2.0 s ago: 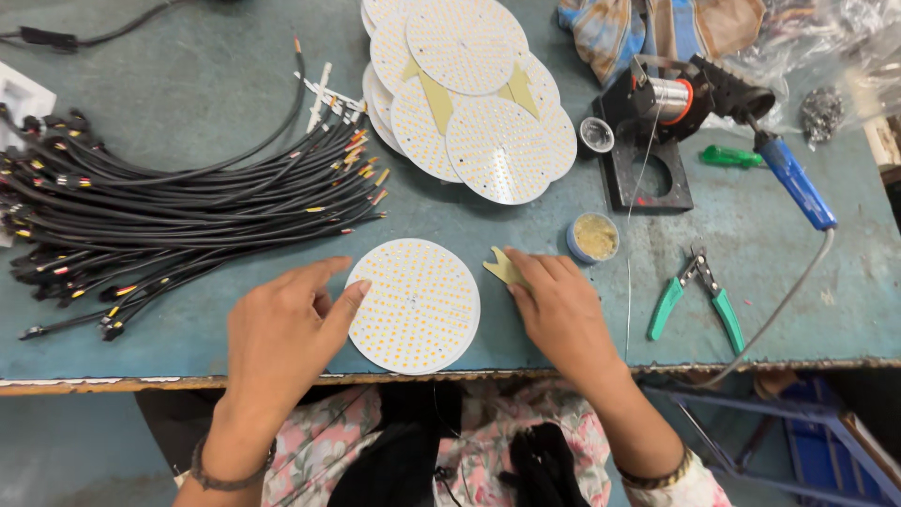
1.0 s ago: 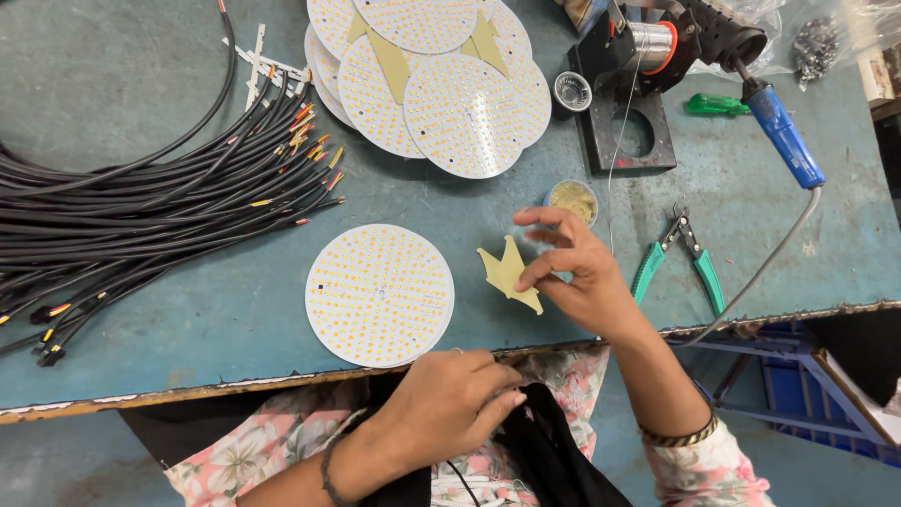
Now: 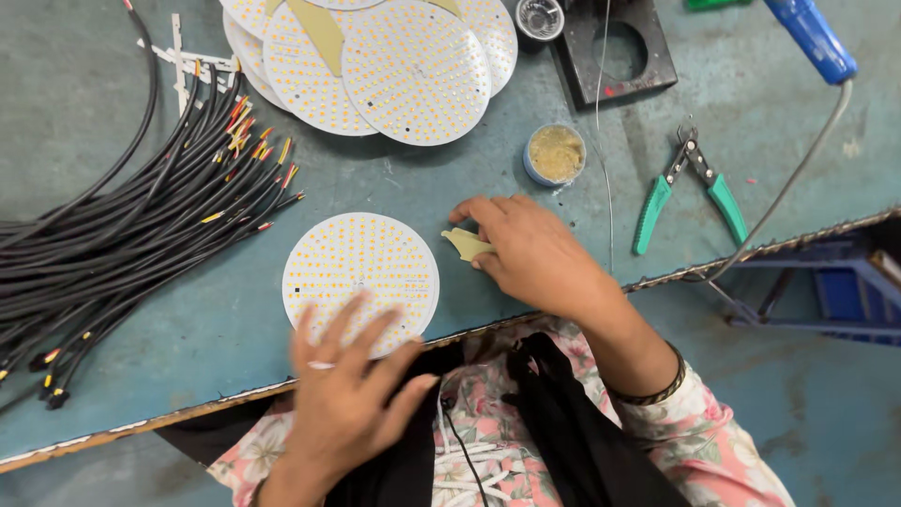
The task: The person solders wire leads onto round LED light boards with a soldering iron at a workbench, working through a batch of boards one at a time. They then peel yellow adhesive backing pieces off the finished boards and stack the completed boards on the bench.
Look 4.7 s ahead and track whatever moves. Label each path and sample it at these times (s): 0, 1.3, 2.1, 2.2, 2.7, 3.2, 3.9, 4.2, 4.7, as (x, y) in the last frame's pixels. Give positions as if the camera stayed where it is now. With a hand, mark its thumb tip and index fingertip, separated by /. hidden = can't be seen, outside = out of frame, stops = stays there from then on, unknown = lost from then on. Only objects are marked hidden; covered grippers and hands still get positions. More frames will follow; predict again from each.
round white LED board: (360, 286) (351, 267) (412, 220) stops
yellow backing scraps: (467, 245) (727, 137) (755, 116) stops
round white LED board: outside outside outside outside (399, 157) (429, 305) (376, 214) (385, 242) (374, 215)
round white LED board: (417, 73) (417, 73) (462, 32) (455, 129) (470, 285) (497, 283) (530, 322) (532, 361) (507, 344)
yellow backing piece: outside outside outside outside (512, 177) (520, 206) (508, 209) (518, 244) (494, 224)
yellow backing piece: (320, 31) (320, 31) (339, 8) (319, 118) (363, 274) (379, 295) (401, 325) (399, 372) (380, 341)
left hand: (427, 381)/(413, 341) (375, 338)/(359, 297) (381, 224)/(385, 182) (350, 182)/(374, 148) (401, 253)/(405, 227) (419, 312)/(405, 285) (366, 231)/(354, 212) (344, 223)/(350, 202) (324, 186)/(332, 163)
right hand: (477, 255)/(461, 213) (689, 190)/(696, 165) (521, 83)/(485, 66) (523, 173)/(481, 167) (508, 192)/(485, 191) (520, 210)/(513, 214) (501, 223)/(497, 240) (507, 244)/(507, 265) (493, 219)/(474, 239)

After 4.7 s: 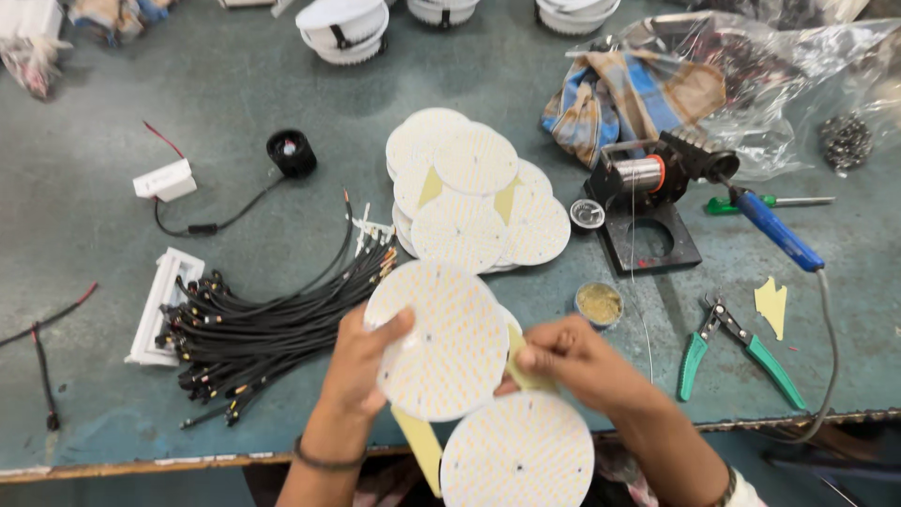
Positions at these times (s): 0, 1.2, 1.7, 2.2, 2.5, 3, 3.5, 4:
round white LED board: (435, 339) (379, 309) (379, 309) (379, 309) (379, 309) (379, 309) (338, 312) (457, 351)
round white LED board: (518, 458) (532, 385) (482, 390) (445, 393) (481, 361) (487, 350) (487, 350) hidden
yellow backing piece: (522, 359) (586, 308) (717, 299) (759, 313) stops
yellow backing piece: (420, 444) (344, 373) (344, 373) (344, 373) (344, 373) (344, 373) (332, 397) (552, 346)
left hand: (405, 313)/(415, 300) (503, 388)/(511, 372) (454, 392)/(456, 370) (427, 395)/(423, 372) (462, 365)/(427, 319) (370, 273)/(335, 260) (325, 289)/(315, 274) (408, 379)/(399, 345)
right hand: (525, 357)/(509, 372) (593, 322)/(587, 310) (710, 313)/(729, 285) (787, 328)/(799, 300) (694, 333)/(697, 310) (480, 372)/(469, 353) (505, 376)/(493, 356) (539, 332)/(538, 320)

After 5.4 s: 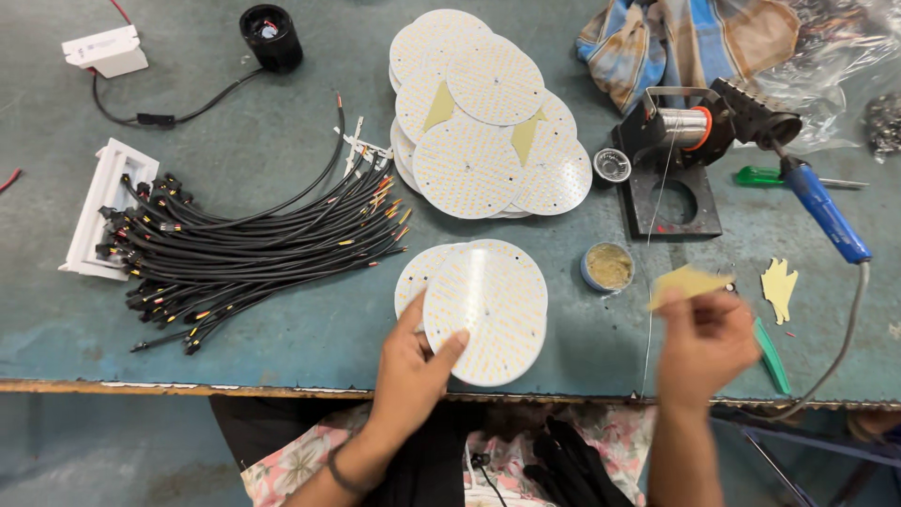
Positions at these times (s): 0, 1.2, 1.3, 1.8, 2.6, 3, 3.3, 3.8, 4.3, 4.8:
yellow backing piece: (687, 286) (774, 287) stops
round white LED board: (494, 80) (498, 72) (501, 96) (516, 128) (490, 292) (460, 268) (455, 298) (454, 283) (460, 239) (526, 165)
round white LED board: (466, 168) (471, 160) (466, 178) (481, 282) (550, 345) (543, 389) (535, 407) (539, 411) (534, 349) (518, 327)
yellow backing piece: (525, 137) (528, 128) (526, 151) (557, 220) (591, 287) (568, 304) (569, 325) (569, 323) (565, 283) (611, 262)
yellow backing piece: (441, 106) (443, 97) (441, 113) (435, 196) (435, 287) (435, 357) (431, 392) (432, 388) (442, 318) (447, 269)
left hand: (464, 336)/(443, 288) (467, 169)/(456, 200) (451, 180)/(448, 205) (447, 327)/(456, 319) (475, 316)/(460, 295) (453, 267)/(445, 241) (443, 300)/(432, 274) (449, 278)/(442, 254) (445, 243)/(436, 213) (492, 305)/(502, 290)
right hand: (671, 290)/(688, 304) (602, 259)/(609, 241) (581, 265)/(585, 247) (580, 213)/(559, 202) (576, 295)/(588, 291) (557, 320)/(558, 319) (550, 336)/(548, 340) (547, 335)/(543, 329) (557, 289)/(557, 283) (590, 275)/(594, 257)

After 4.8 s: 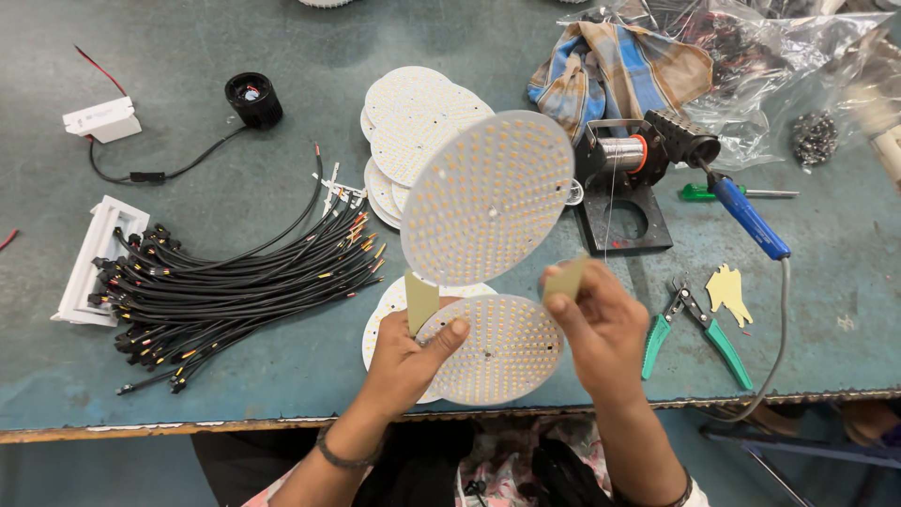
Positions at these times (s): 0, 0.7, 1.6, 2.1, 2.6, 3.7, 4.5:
round white LED board: (487, 199) (509, 194) (588, 342) (614, 343) (565, 302) (477, 326) (442, 342)
round white LED board: (490, 349) (497, 364) (454, 433) (475, 445) (444, 435) (378, 398) (506, 340)
yellow backing piece: (565, 280) (584, 367) (750, 288) stops
yellow backing piece: (421, 300) (437, 297) (479, 340) (487, 339) (447, 318) (296, 307) (395, 293)
left hand: (464, 331)/(475, 316) (476, 331)/(480, 318) (479, 387)/(484, 374) (486, 360)/(470, 373) (452, 337)/(443, 358) (315, 325)/(337, 337) (400, 307)/(412, 313)
right hand: (551, 294)/(554, 277) (587, 323)/(603, 332) (612, 329)/(611, 276) (633, 333)/(675, 295) (577, 286)/(603, 261) (495, 298)/(506, 265) (551, 346)/(548, 317)

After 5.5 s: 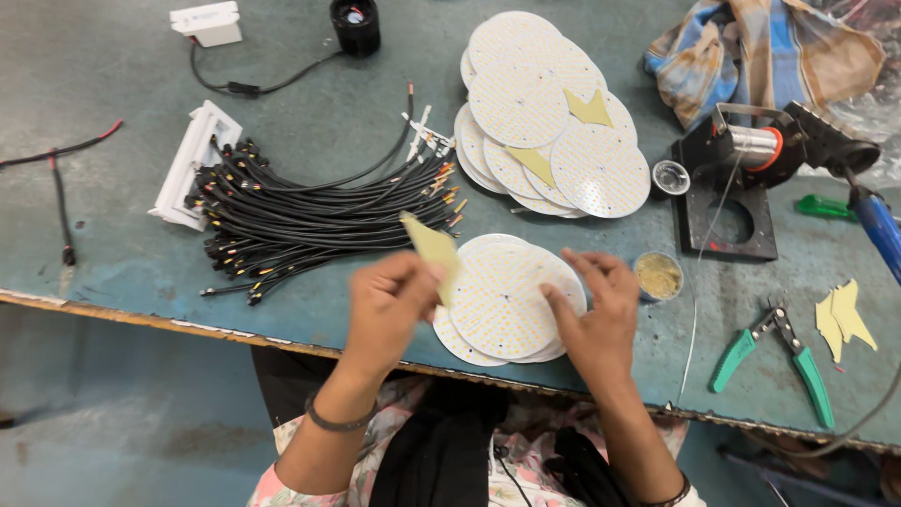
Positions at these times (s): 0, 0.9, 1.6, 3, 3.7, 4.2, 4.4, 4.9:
round white LED board: (512, 300) (519, 281) stops
yellow backing piece: (432, 252) (822, 309) (866, 313) stops
round white LED board: (518, 103) (518, 103) (545, 60) (580, 346) (543, 296) (555, 304) (550, 287) (563, 290)
round white LED board: (600, 170) (600, 170) (624, 176) (629, 334) (582, 424) (610, 397) (605, 391) (606, 417)
yellow backing piece: (588, 107) (588, 107) (631, 85) (678, 298) (649, 374) (670, 340) (664, 328) (675, 349)
yellow backing piece: (534, 163) (534, 163) (545, 168) hidden (492, 385) (525, 378) (518, 368) (518, 384)
left hand: (439, 272)/(440, 294) (531, 126)/(500, 112) (503, 31)/(492, 46) (558, 359)/(556, 337) (506, 286)/(518, 258) (526, 314)/(523, 292) (532, 285)/(527, 265) (539, 295)/(551, 261)
right hand: (550, 291)/(570, 258) (863, 319)/(869, 305) (743, 243)/(746, 223) (654, 301)/(670, 307) (642, 347)/(640, 341) (652, 332)/(666, 330) (643, 350)/(651, 349) (646, 358)/(649, 363)

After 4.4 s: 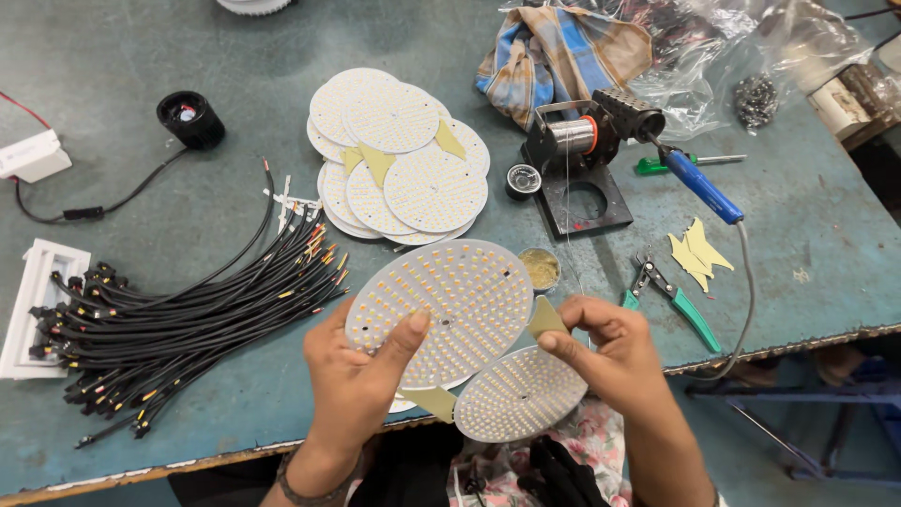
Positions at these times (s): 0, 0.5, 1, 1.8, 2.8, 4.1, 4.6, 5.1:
round white LED board: (439, 314) (449, 314) (457, 325) (520, 197) (547, 297) (502, 337) (420, 305) (414, 311)
round white LED board: (521, 393) (527, 418) (522, 417) (502, 356) (452, 414) (441, 408) (379, 429) (467, 376)
yellow backing piece: (546, 318) (557, 335) (539, 296) (562, 305) (693, 249) stops
yellow backing piece: (431, 403) (433, 419) (446, 404) (445, 286) (441, 332) (421, 331) (325, 330) (519, 301)
left hand: (417, 319)/(413, 300) (424, 328)/(433, 289) (415, 336)/(428, 299) (486, 360)/(490, 335) (434, 412)/(450, 377) (419, 356)/(420, 373) (346, 379)/(359, 356) (437, 366)/(449, 351)
right hand: (547, 341)/(554, 337) (549, 348)/(555, 351) (547, 322)/(546, 322) (568, 303)/(579, 298) (661, 330)/(600, 294) (529, 330)/(551, 309) (436, 291)/(447, 247) (523, 290)/(520, 276)

